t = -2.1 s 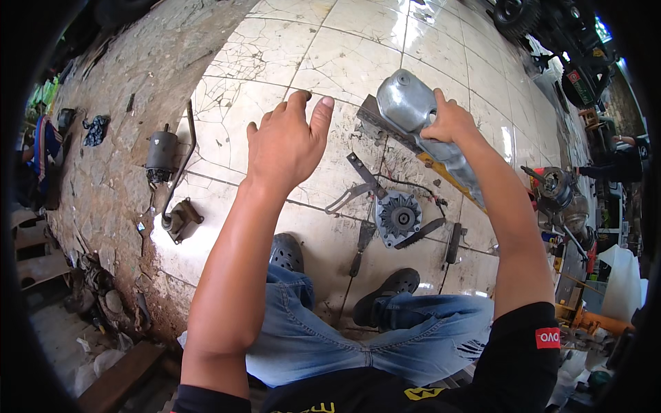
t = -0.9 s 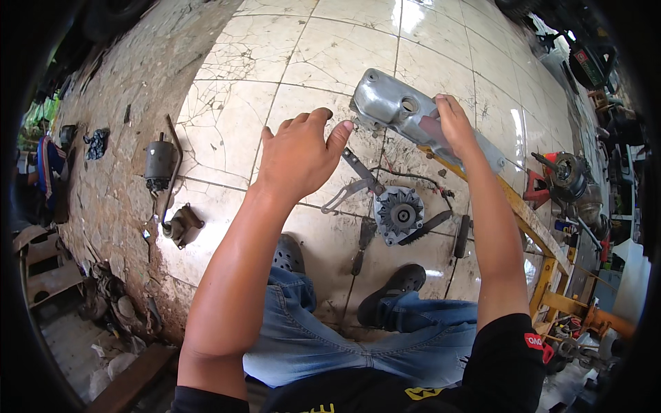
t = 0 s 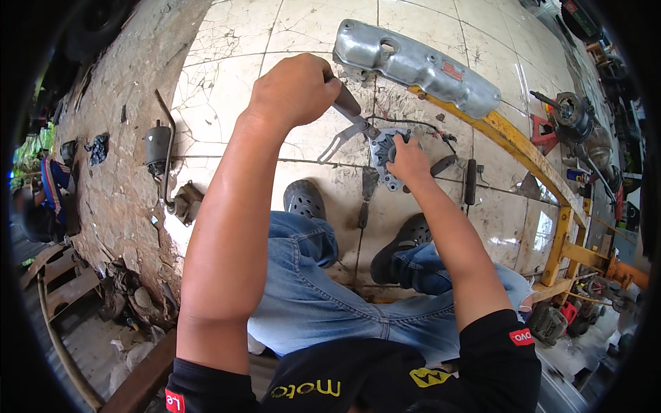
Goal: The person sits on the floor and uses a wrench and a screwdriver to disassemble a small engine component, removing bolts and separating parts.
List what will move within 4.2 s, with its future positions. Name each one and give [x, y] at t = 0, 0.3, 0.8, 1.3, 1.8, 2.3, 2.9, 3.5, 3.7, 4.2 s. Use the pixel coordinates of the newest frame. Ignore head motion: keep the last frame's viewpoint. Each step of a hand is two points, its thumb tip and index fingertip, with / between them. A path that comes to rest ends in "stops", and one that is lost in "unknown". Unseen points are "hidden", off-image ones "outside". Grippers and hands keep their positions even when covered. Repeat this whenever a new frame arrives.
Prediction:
folded brown sandpaper: [346, 100] [342, 95] [351, 92] [341, 90] [327, 101] [359, 104] [404, 110] [457, 115] [479, 114] [482, 121]
alternator with brackets: [390, 155] [395, 156] [429, 164] [499, 176] [502, 202] stops
gear shift lever with metal housing: [185, 203] [185, 203] [185, 203] [185, 203] [185, 203] [185, 203] [185, 203] [185, 203] [194, 195] [187, 187]
left hand: [331, 84]/[322, 84] [330, 80]/[321, 82] [340, 76]/[333, 80] [334, 80]/[318, 81] [314, 87]/[301, 89] [349, 90]/[333, 92] [385, 98]/[374, 100] [260, 86]/[253, 75] [179, 131]/[164, 129] [189, 120]/[187, 127]
right hand: [388, 167]/[397, 141] [394, 166]/[404, 141] [430, 175]/[439, 152] [506, 182]/[519, 168] [508, 205]/[519, 193] [506, 211]/[521, 194] [467, 132]/[459, 118] [471, 127]/[469, 121] [492, 130]/[491, 127] [496, 137]/[496, 133]

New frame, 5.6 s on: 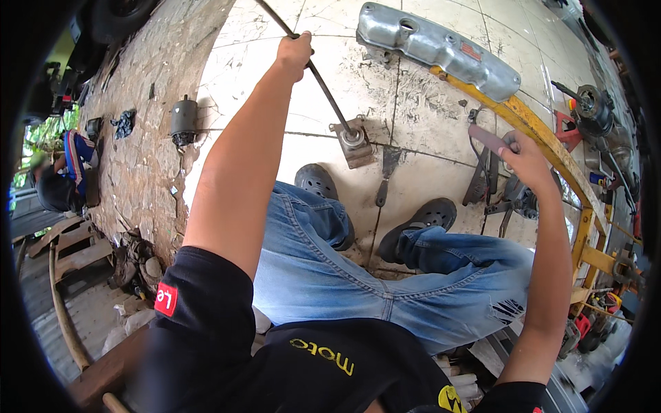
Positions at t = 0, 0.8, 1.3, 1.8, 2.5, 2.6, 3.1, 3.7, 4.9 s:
folded brown sandpaper: [489, 139] [423, 170] stops
alternator with brackets: [522, 196] [522, 196] [522, 196] [522, 196] [522, 196] [529, 198] [525, 197] [524, 172] [367, 122]
gear shift lever with metal housing: [354, 142] [357, 149] [356, 136] [360, 128] [352, 133] [354, 134] [347, 136] [340, 106] [316, 85]
putty scraper with dark handle: [386, 176] [386, 176] [389, 169] [426, 150] [411, 168] stops
left hand: [310, 33]/[306, 40] [348, 132]/[345, 123] [346, 127]/[339, 128] [351, 125]/[343, 123] [344, 127]/[336, 125] [346, 127]/[338, 124] [344, 129]/[335, 128] [330, 97]/[320, 100] [276, 76]/[267, 80]
right hand: [503, 149]/[505, 144] [431, 172]/[439, 166] [377, 192]/[392, 183] [420, 160]/[433, 152] [527, 182]/[539, 171] [531, 199]/[546, 189] [531, 205]/[543, 200] [531, 189]/[536, 167] [375, 140]/[374, 109]

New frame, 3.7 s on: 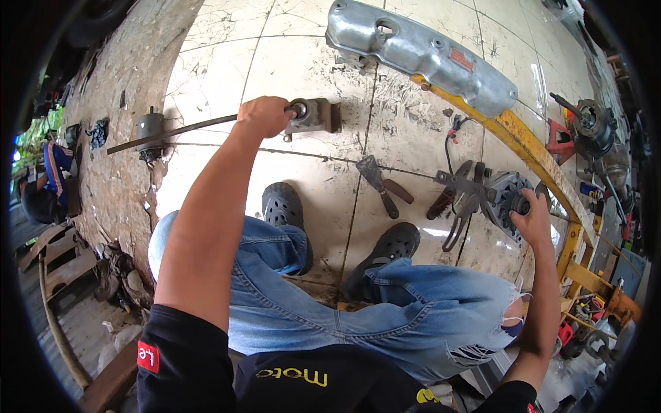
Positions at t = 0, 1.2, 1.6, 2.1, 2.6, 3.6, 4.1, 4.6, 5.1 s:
alternator with brackets: [509, 201] [333, 144] [346, 158] [346, 175] stops
gear shift lever with metal housing: [310, 116] [253, 102] [303, 126] [327, 146] [338, 148] [345, 145] [341, 143] [340, 145] [337, 149]
thin silver hand tool: hidden hidden hidden hidden hidden [458, 205] [508, 151] [419, 135] [383, 123]
left hand: [293, 114]/[282, 116] [223, 103]/[217, 104] [270, 120]/[261, 118] [298, 143]/[285, 141] [316, 147]/[303, 145] [324, 143]/[314, 141] [332, 135]/[329, 127] [336, 139]/[324, 132] [336, 142]/[320, 138]
right hand: [515, 216]/[524, 192] [343, 160]/[343, 125] [373, 168]/[381, 140] [386, 194]/[392, 186] [388, 201]/[393, 191] [453, 201]/[454, 206] [492, 146]/[492, 149] [408, 137]/[409, 139] [379, 121]/[385, 128]

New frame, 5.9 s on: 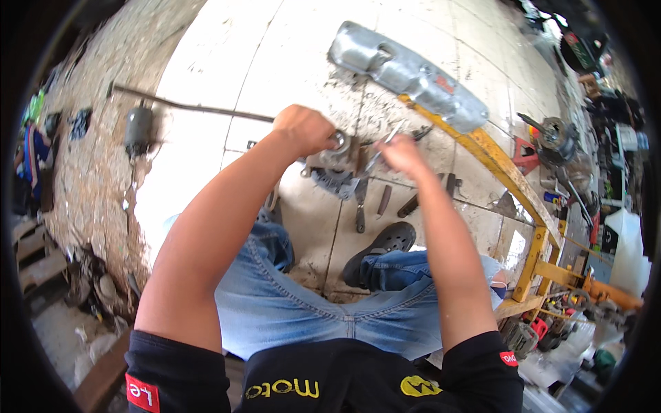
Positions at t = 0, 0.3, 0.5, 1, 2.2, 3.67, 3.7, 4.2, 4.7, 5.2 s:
thin silver hand tool: [384, 145] [385, 131] [385, 134] [403, 129] [384, 133] [401, 135] [406, 135] [399, 112] [393, 129] [384, 146]
left hand: [336, 147]/[319, 143] [332, 143]/[320, 138] [337, 145]/[322, 139] [340, 141]/[324, 133] [333, 135]/[325, 134] [338, 130]/[331, 127] [338, 130]/[331, 127] [341, 131]/[335, 128] [340, 133]/[333, 129] [340, 134]/[329, 131]
right hand: [379, 139]/[383, 151] [376, 131]/[379, 136] [373, 139]/[378, 144] [394, 125]/[395, 131] [380, 123]/[378, 130] [397, 124]/[393, 132] [402, 122]/[398, 130] [396, 106]/[393, 114] [393, 118]/[390, 127] [381, 138]/[383, 145]

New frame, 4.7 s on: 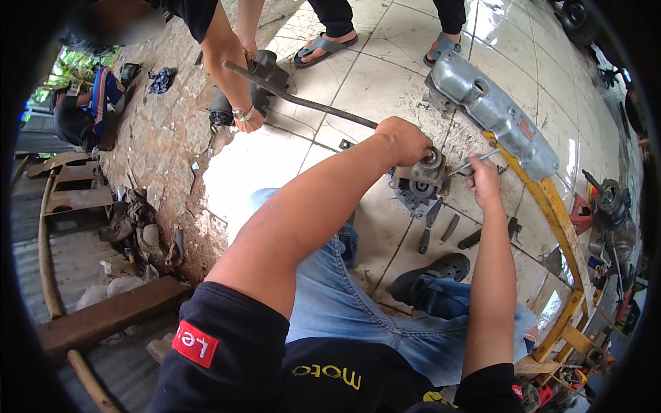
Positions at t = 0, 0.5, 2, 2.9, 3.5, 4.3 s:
gear shift lever with metal housing: [427, 167] [430, 167] [427, 162] [428, 166] [425, 166] [432, 180]
thin silver hand tool: [474, 163] [463, 177] [439, 195] [491, 212] [494, 205] [503, 216]
left hand: [431, 155]/[424, 150] [431, 155]/[420, 150] [421, 146]/[421, 141] [425, 147]/[416, 140] [380, 112]/[377, 118] [427, 98]/[426, 108]
right hand: [477, 153]/[472, 160] [462, 169]/[462, 176] [434, 194]/[432, 185] [490, 204]/[486, 202] [494, 198]/[488, 195] [503, 209]/[496, 207]

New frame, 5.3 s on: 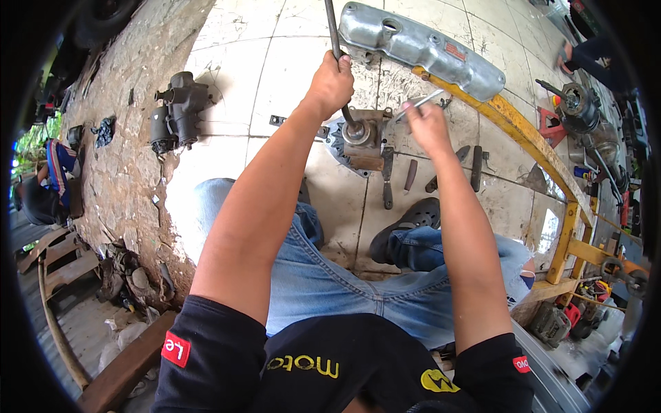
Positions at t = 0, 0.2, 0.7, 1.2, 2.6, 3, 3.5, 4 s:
thin silver hand tool: [415, 106] [416, 109] [399, 110] [415, 94] [376, 97] [383, 98] [441, 100] [402, 162]
right hand: [406, 106]/[406, 109] [406, 106]/[408, 114] [397, 107]/[400, 110] [408, 93]/[409, 98] [371, 94]/[376, 101] [385, 92]/[387, 98] [428, 100]/[428, 108] [453, 157]/[451, 149]

